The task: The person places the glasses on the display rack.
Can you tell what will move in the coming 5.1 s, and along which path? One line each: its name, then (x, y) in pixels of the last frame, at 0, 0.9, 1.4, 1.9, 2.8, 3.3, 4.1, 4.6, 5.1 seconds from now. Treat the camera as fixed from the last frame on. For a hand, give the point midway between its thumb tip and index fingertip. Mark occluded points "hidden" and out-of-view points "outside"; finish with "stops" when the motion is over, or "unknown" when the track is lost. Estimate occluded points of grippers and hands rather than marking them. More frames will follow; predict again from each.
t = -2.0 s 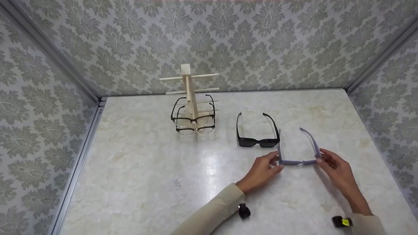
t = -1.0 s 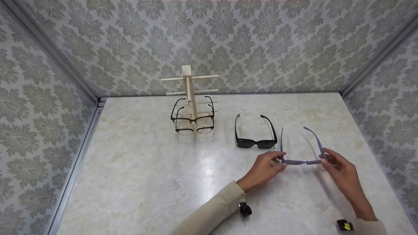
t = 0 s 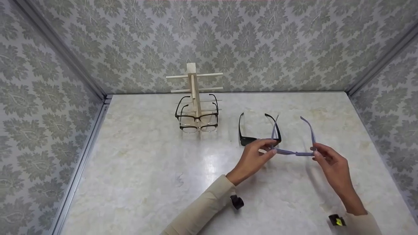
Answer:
purple-framed sunglasses: (293, 153) (274, 149) (265, 148) (260, 148) (249, 149) (244, 150) (234, 147) (227, 146) (218, 145)
left hand: (273, 145) (252, 138) (243, 137) (237, 138) (226, 139) (220, 140) (210, 138) (201, 137) (191, 138)
right hand: (309, 147) (289, 140) (280, 140) (275, 139) (266, 140) (260, 141) (253, 137) (246, 134) (237, 133)

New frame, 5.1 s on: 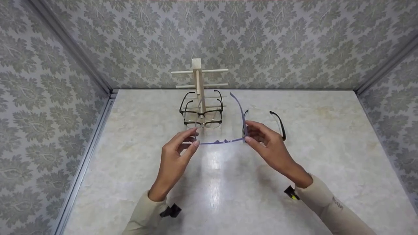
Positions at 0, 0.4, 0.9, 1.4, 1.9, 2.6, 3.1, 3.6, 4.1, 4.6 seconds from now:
purple-framed sunglasses: (221, 142) (213, 137) (208, 131) (206, 123) (206, 115) (204, 106) (201, 103) stops
left hand: (195, 134) (186, 128) (181, 121) (178, 113) (179, 105) (177, 95) (174, 92) stops
right hand: (241, 129) (234, 125) (229, 118) (226, 110) (225, 103) (222, 95) (219, 94) stops

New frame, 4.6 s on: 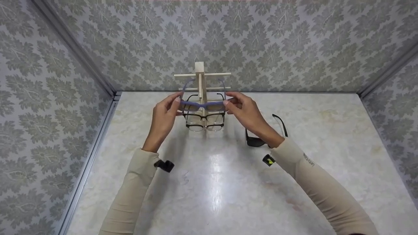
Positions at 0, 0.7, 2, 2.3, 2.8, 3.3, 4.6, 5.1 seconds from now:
left hand: (177, 93) (175, 112) (208, 133) (214, 136) (224, 139) (230, 141) (240, 136) (243, 133)
right hand: (221, 97) (240, 106) (269, 125) (275, 129) (284, 133) (286, 136) (281, 136) (280, 136)

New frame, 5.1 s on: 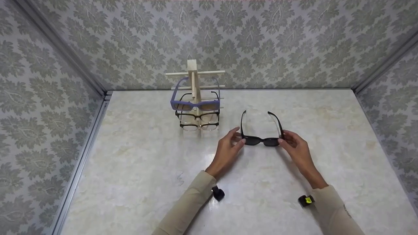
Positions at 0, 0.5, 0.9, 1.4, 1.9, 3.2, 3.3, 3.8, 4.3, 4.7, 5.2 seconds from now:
black sunglasses: (262, 140) (262, 140) (262, 140) (261, 141) (260, 144) (257, 140) (257, 140) (258, 135) (259, 130) (257, 124) (255, 118)
left hand: (239, 132) (240, 130) (240, 130) (239, 131) (238, 131) (233, 128) (233, 127) (232, 122) (231, 116) (229, 111) (225, 104)
right hand: (275, 133) (275, 132) (276, 132) (275, 132) (275, 136) (273, 132) (273, 131) (274, 126) (277, 119) unknown

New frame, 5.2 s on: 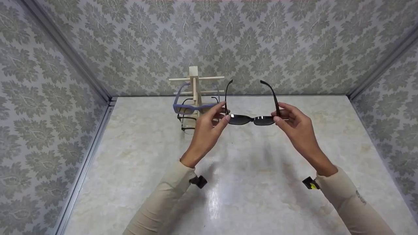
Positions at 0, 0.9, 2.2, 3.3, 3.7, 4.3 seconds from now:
black sunglasses: (252, 119) (244, 110) (214, 100) (199, 100) (197, 99) (195, 96)
left hand: (224, 108) (213, 98) (182, 89) (167, 89) (165, 88) (163, 85)
right hand: (272, 110) (265, 99) (236, 89) (220, 88) (218, 88) (216, 85)

